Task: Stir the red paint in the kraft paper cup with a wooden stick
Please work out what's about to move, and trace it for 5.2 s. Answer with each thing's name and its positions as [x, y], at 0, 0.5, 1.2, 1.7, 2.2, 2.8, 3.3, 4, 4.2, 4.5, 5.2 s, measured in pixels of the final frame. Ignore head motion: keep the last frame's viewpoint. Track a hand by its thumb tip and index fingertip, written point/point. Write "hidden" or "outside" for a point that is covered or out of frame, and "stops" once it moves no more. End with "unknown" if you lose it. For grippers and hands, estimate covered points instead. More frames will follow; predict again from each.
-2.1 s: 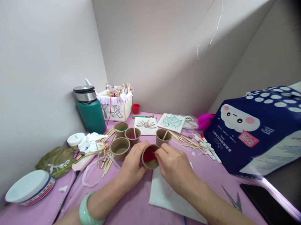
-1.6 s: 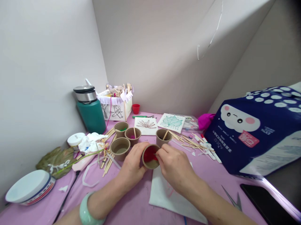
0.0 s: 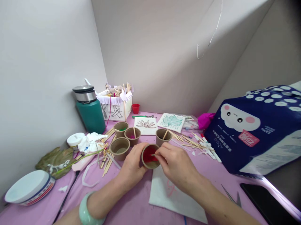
right hand: [159, 155]/[158, 160] [161, 155]/[160, 160] [159, 156]/[158, 162] [160, 155]/[160, 161] [156, 157]/[154, 161] [161, 156]/[161, 161] [161, 155]/[160, 160] [158, 155]/[157, 161] [159, 155]/[157, 161] [160, 155]/[158, 161] [161, 159]/[160, 165]

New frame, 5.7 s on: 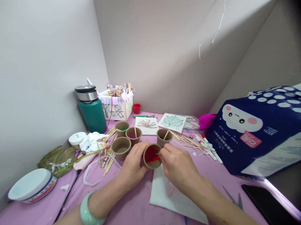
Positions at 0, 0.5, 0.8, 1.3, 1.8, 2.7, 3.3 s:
left hand: [151, 161]/[153, 146] [150, 160]/[152, 145] [152, 161]/[153, 144] [152, 161]/[153, 145] [152, 161]/[153, 146] [152, 162]/[153, 145] [150, 161]/[147, 142]
right hand: [162, 158]/[160, 162] [159, 156]/[156, 161] [163, 152]/[162, 158] [160, 149]/[160, 153] [161, 153]/[160, 158] [159, 156]/[159, 161] [182, 134]/[180, 136]

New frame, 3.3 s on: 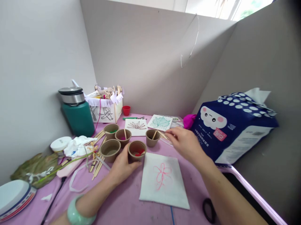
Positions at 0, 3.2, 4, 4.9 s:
kraft paper cup of red paint: [137, 152] [137, 154] [137, 152] [142, 155]
blue paintbrush: [173, 215] [209, 209] hidden [185, 161]
left hand: [140, 160]/[137, 143] [164, 186]/[163, 198] [142, 159]/[128, 139] [142, 161]/[142, 147]
right hand: [167, 133]/[166, 135] [208, 204]/[195, 189] [176, 161]/[167, 155] [147, 152]/[150, 156]

